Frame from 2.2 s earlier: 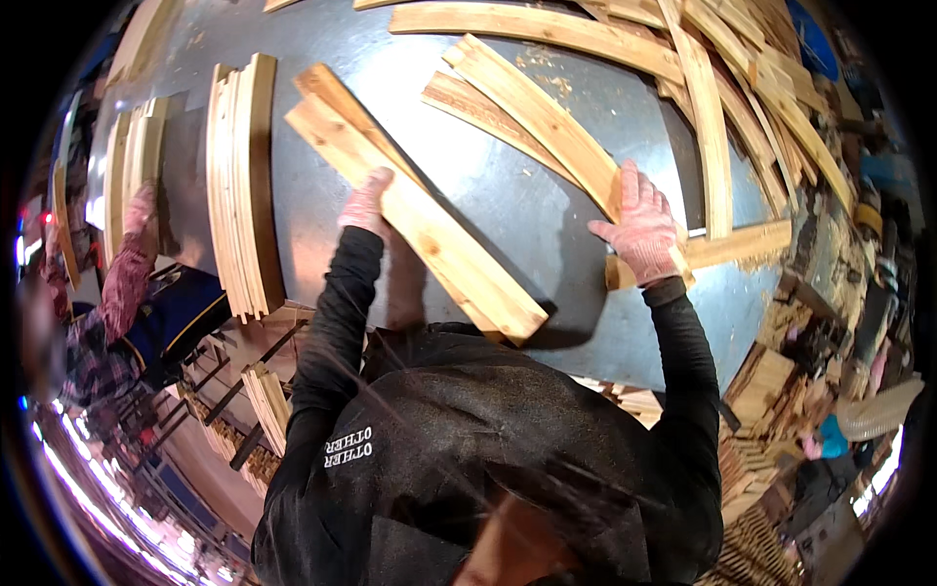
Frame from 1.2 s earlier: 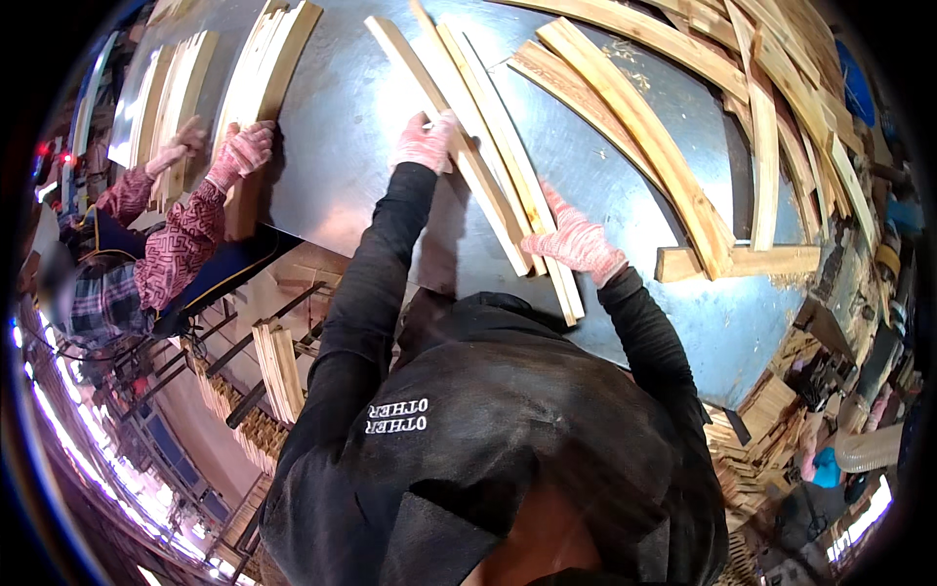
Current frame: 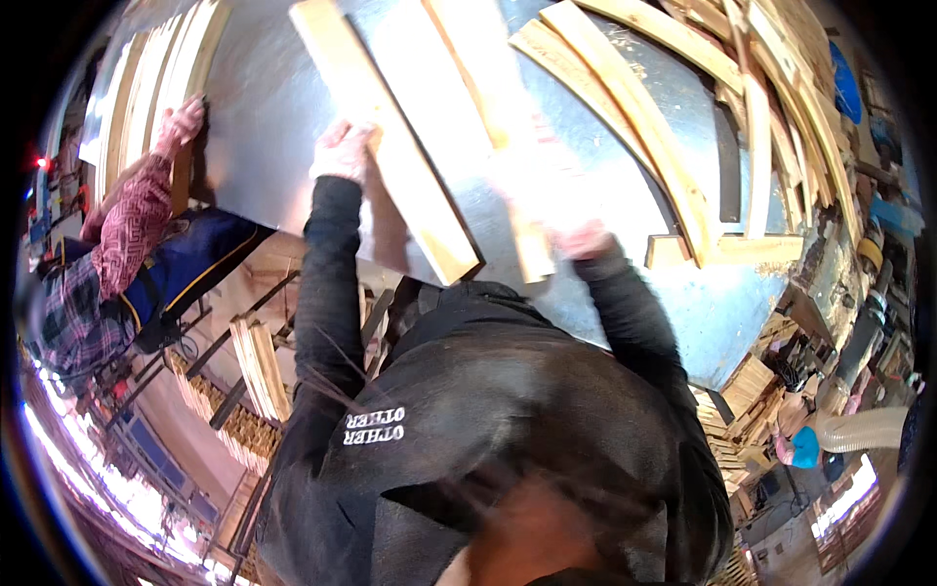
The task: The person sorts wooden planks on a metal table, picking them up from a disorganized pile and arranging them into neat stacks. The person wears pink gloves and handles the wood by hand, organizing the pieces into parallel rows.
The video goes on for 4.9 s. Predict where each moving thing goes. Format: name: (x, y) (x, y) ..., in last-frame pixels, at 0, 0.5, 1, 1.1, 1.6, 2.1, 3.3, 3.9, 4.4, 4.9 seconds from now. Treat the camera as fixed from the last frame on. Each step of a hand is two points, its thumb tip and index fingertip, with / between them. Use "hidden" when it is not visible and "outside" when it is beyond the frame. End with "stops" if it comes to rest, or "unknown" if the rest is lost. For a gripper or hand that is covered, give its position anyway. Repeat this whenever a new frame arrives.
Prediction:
bunch of pale wooden planks: (384, 139) (332, 124) (334, 101) stops
knotty brown plank: (483, 125) (508, 103) (503, 105) (513, 100) (572, 128) (279, 63) (245, 148) stops
golden wooden plank: (644, 125) (644, 110) (685, 131) (731, 141) (599, 127) (294, 64) (261, 139) stops
pale grained plank: (593, 95) (593, 95) (593, 95) (593, 95) (593, 95) (601, 100) (654, 128) (541, 67) (323, 72) (402, 108)
pale knotted plank: hidden hidden hidden hidden hidden hidden (558, 25) (566, 59) (385, 40) (413, 109)
tan wooden plank: hidden hidden hidden hidden hidden hidden hidden outside (540, 11) (517, 74)
light wooden plank: hidden hidden hidden hidden hidden hidden hidden hidden outside (551, 36)
left hand: (365, 121)/(368, 124) (352, 144)/(300, 124) (488, 88)/(516, 75) (512, 100)/(534, 91) (583, 137)/(574, 109) (294, 87)/(268, 72) (524, 68)/(514, 17) (500, 180)/(491, 132) (383, 221)/(380, 173) (396, 200)/(367, 162)
right hand: (491, 195)/(493, 144) (651, 168)/(681, 131) (653, 182)/(687, 155) (682, 208)/(718, 185) (560, 158)/(582, 144) (626, 163)/(646, 133) (643, 111)/(675, 115) (682, 21)/outside (590, 38)/(568, 61) (534, 179)/(576, 127)

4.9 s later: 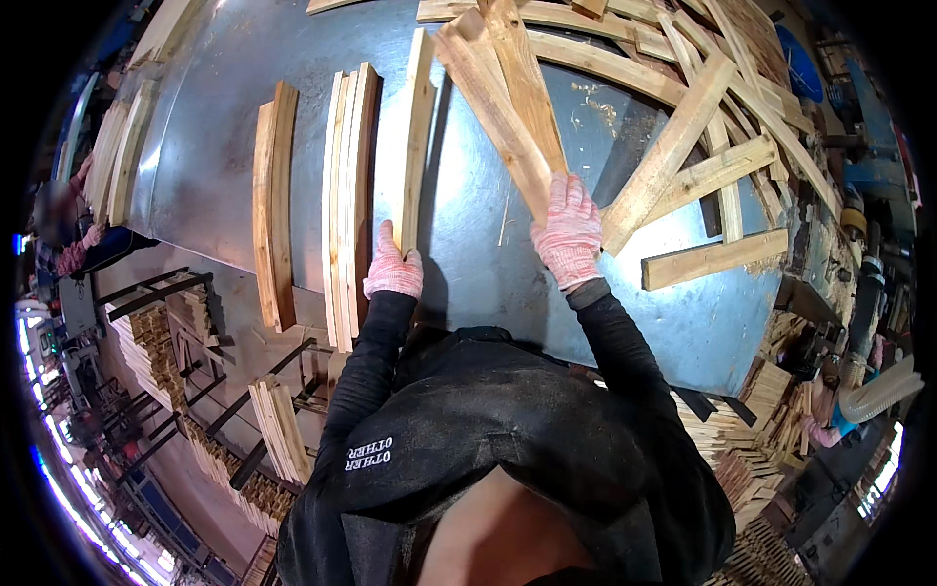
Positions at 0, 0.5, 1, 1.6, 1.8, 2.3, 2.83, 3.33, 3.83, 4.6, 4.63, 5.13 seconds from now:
bunch of pale wooden planks: (348, 205) (348, 205) (328, 210) (336, 198) (336, 198) (336, 198) (336, 198) (336, 198) (330, 192) (356, 56) stops
knotty brown plank: (265, 212) (265, 212) (265, 212) (258, 209) (251, 189) (247, 181) (239, 191) stops
golden wooden plank: (280, 202) (280, 202) (280, 202) (272, 205) (264, 190) (255, 181) (246, 189) stops
pale grained plank: (410, 168) (389, 181) (360, 189) (360, 191) (360, 191) (360, 191) (360, 191) (360, 191) (360, 191) hidden hidden hidden
pale knotted plank: (420, 168) (403, 176) (377, 172) (405, 197) (405, 197) (405, 197) (411, 156) (405, 175) (369, 188) hidden hidden hidden
tan wooden plank: (505, 129) (544, 167) (534, 155) (314, 238) (296, 182) (266, 179) (250, 183) stops
light wooden plank: (530, 91) (500, 124) (500, 124) (500, 124) (500, 124) (500, 124) (487, 129) (423, 178) (385, 191) hidden hidden hidden
pale wooden plank: (666, 154) (666, 154) (666, 154) (666, 154) (666, 154) (666, 154) (541, 134) (455, 173) (395, 182) hidden hidden hidden
slim pale plank: hidden hidden hidden hidden hidden hidden hidden hidden hidden (445, 84) (453, 68) (595, 7)
left hand: (409, 255)/(381, 222) (417, 253)/(361, 230) (382, 255)/(346, 227) (277, 272)/(254, 266) (258, 256)/(251, 250) (263, 261)/(235, 243) (444, 256)/(414, 203) (415, 226)/(397, 204) (326, 226)/(287, 231) (442, 57)/(449, 60) (440, 47)/(437, 40) (426, 5)/outside
right hand: (532, 223)/(562, 169) (424, 258)/(434, 229) (527, 199)/(561, 149) (389, 194)/(353, 169) (290, 151)/(280, 162) (514, 114)/(569, 79) (528, 238)/(578, 200) (431, 260)/(470, 201) (407, 219)/(421, 188) (500, 226)/(494, 144) (510, 211)/(507, 134) (554, 71)/(550, 57)

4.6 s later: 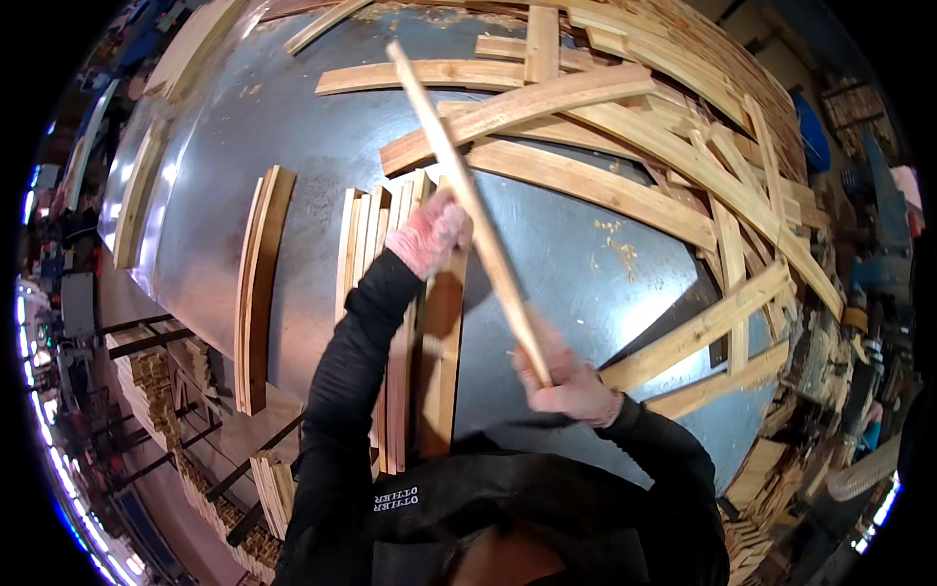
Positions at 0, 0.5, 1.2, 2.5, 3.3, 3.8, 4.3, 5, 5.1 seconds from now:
bunch of pale wooden planks: (360, 264) (360, 264) (360, 264) (360, 264) (360, 264) (360, 264) (334, 341) (206, 263) (206, 263)
slim pale plank: (473, 212) (633, 138) (268, 246) (255, 268) (255, 268) (255, 268) hidden hidden hidden
pinkish tan plank: (515, 107) (509, 68) (277, 245) (275, 286) (275, 286) (273, 249) hidden hidden hidden
wide pale plank: (441, 330) (441, 330) (441, 330) (443, 320) (420, 337) (420, 337) (414, 332) (416, 322) (416, 322)
yellowish wooden plank: hidden hidden (498, 73) (576, 185) (394, 346) (289, 248) (254, 264) stops
smooth tan plank: (593, 185) (593, 185) (593, 185) (593, 185) (593, 185) (593, 185) (593, 185) (590, 199) (559, 203)
left hand: (461, 201)/(457, 178) (446, 114)/(436, 94) (282, 349)/(258, 321) (466, 378)/(447, 331) (379, 343)/(373, 323) (283, 297)/(269, 296) (404, 394)/(350, 361) (297, 354)/(284, 344) (284, 344)/(273, 338)
right hand: (522, 397)/(526, 306) (584, 246)/(579, 211) (579, 133)/(600, 77) (590, 283)/(577, 269) (559, 392)/(546, 346) (443, 358)/(455, 322) (372, 226)/(375, 183) (574, 221)/(582, 172) (553, 227)/(558, 175)

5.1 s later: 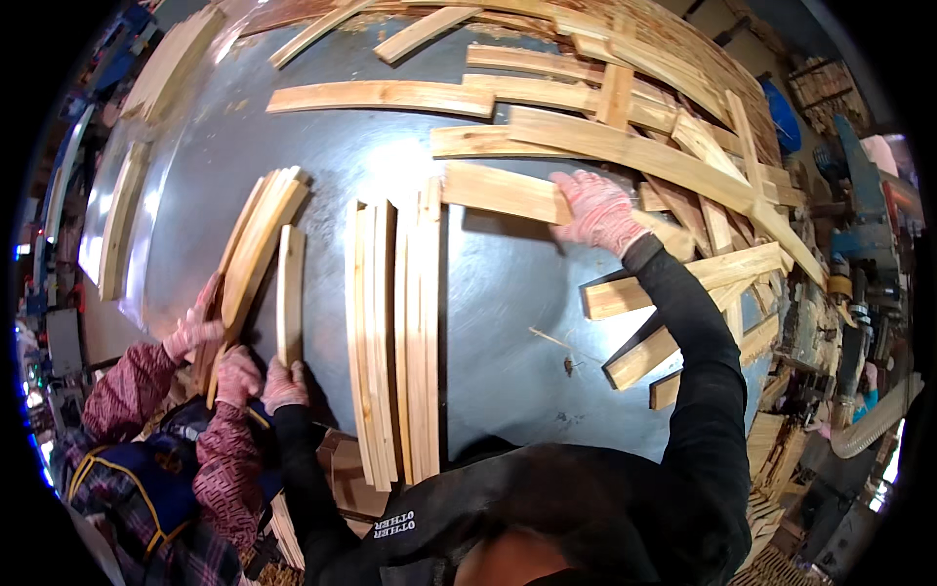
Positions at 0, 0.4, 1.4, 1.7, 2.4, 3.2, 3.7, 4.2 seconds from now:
narrow pale plank: (290, 300) (270, 280) hidden hidden hidden hidden hidden hidden
smooth tan plank: (564, 205) (541, 224) (489, 267) (435, 233) (454, 282) hidden hidden hidden
broad knotted plank: (637, 152) (614, 155) (520, 275) (484, 289) (491, 282) (497, 252) (463, 374) (332, 337)
light tan plank: hidden hidden (560, 103) (505, 223) (467, 279) hidden hidden hidden
orange-brown plank: hidden hidden hidden hidden (573, 245) (469, 353) (425, 350) (364, 295)
cream wooden plank: hidden hidden hidden (687, 197) (687, 197) (483, 313) (451, 320) (375, 298)
pair of wooden planks: hidden hidden (693, 330) (693, 330) (693, 330) (693, 330) (698, 405) (398, 380)
left hand: (292, 362)/(279, 356) (261, 328)/(236, 318) (501, 327)/(486, 312) (476, 317)/(470, 308) (459, 313)/(460, 300) (457, 302)/(467, 295) (431, 305)/(423, 287) (378, 324)/(325, 293)
right hand: (558, 228)/(560, 178) (604, 160)/(594, 115) (657, 157)/(661, 109) (543, 326)/(543, 279) (564, 297)/(583, 242) (529, 314)/(552, 282) (643, 342)/(686, 326) (413, 318)/(425, 288)

